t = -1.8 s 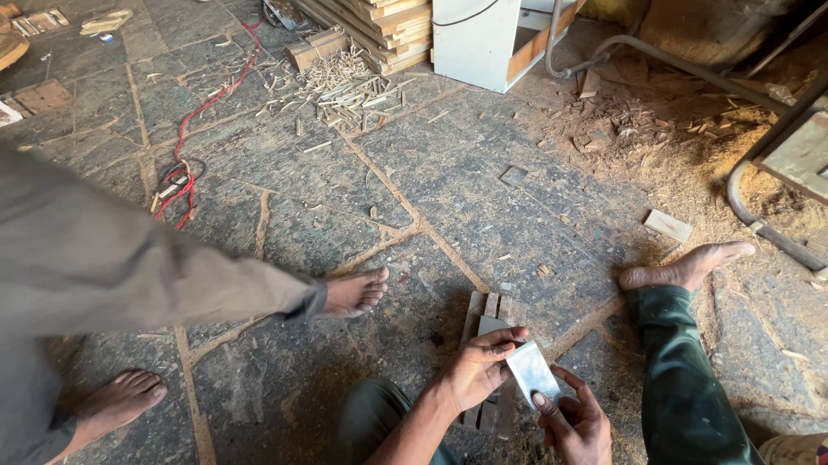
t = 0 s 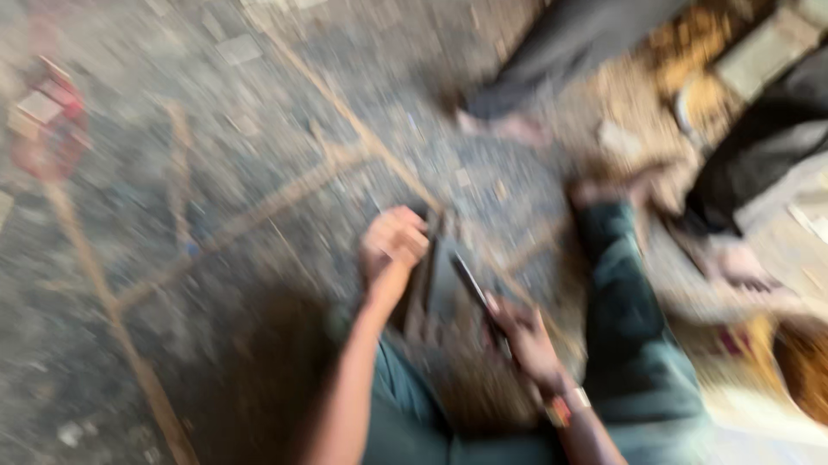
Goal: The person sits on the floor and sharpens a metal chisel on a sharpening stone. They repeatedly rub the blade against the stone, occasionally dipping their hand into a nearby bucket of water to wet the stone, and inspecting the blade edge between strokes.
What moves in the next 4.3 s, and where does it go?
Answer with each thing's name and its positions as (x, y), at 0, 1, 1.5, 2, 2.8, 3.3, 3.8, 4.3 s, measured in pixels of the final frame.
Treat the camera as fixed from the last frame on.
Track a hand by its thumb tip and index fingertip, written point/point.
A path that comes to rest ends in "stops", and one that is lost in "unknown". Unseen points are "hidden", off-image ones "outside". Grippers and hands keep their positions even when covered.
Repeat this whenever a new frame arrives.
wide metal chisel with wooden handle: (481, 302) (499, 277) (500, 276) (501, 282) (501, 299) (473, 321) stops
left hand: (422, 238)/(423, 243) (489, 310)/(479, 254) (488, 321)/(476, 266) (502, 319)/(482, 264) (466, 322)/(460, 283) (474, 357)/(445, 290) (472, 353)/(451, 289) (468, 348)/(448, 289)
right hand: (488, 296)/(479, 321) (498, 290)/(501, 265) (496, 295)/(501, 268) (506, 300)/(491, 273) (497, 281)/(488, 294) (479, 317)/(456, 302) (463, 331)/(455, 306) (467, 335)/(462, 300)

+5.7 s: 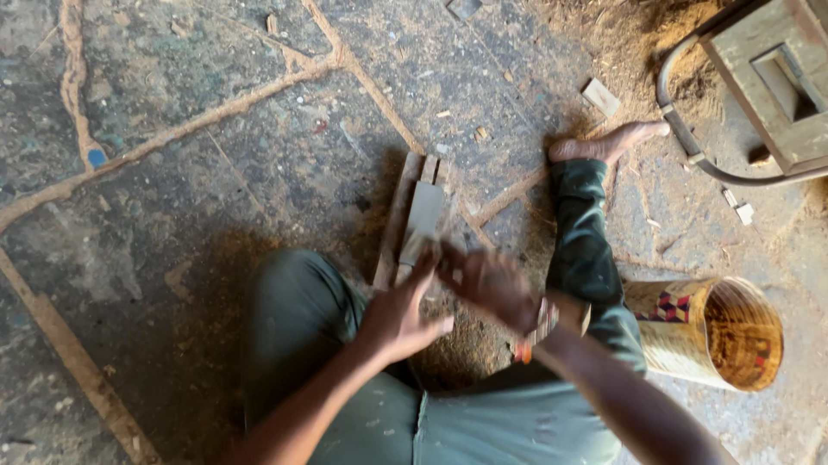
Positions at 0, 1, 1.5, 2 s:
wide metal chisel with wooden handle: (453, 260) (462, 257) (482, 196) (462, 255)
left hand: (456, 317)/(436, 236) (453, 311)/(437, 237) (474, 231)/(476, 185) (441, 277)/(425, 211)
right hand: (445, 274)/(455, 255) (450, 254)/(452, 230) (469, 202)/(483, 178) (458, 232)/(455, 245)

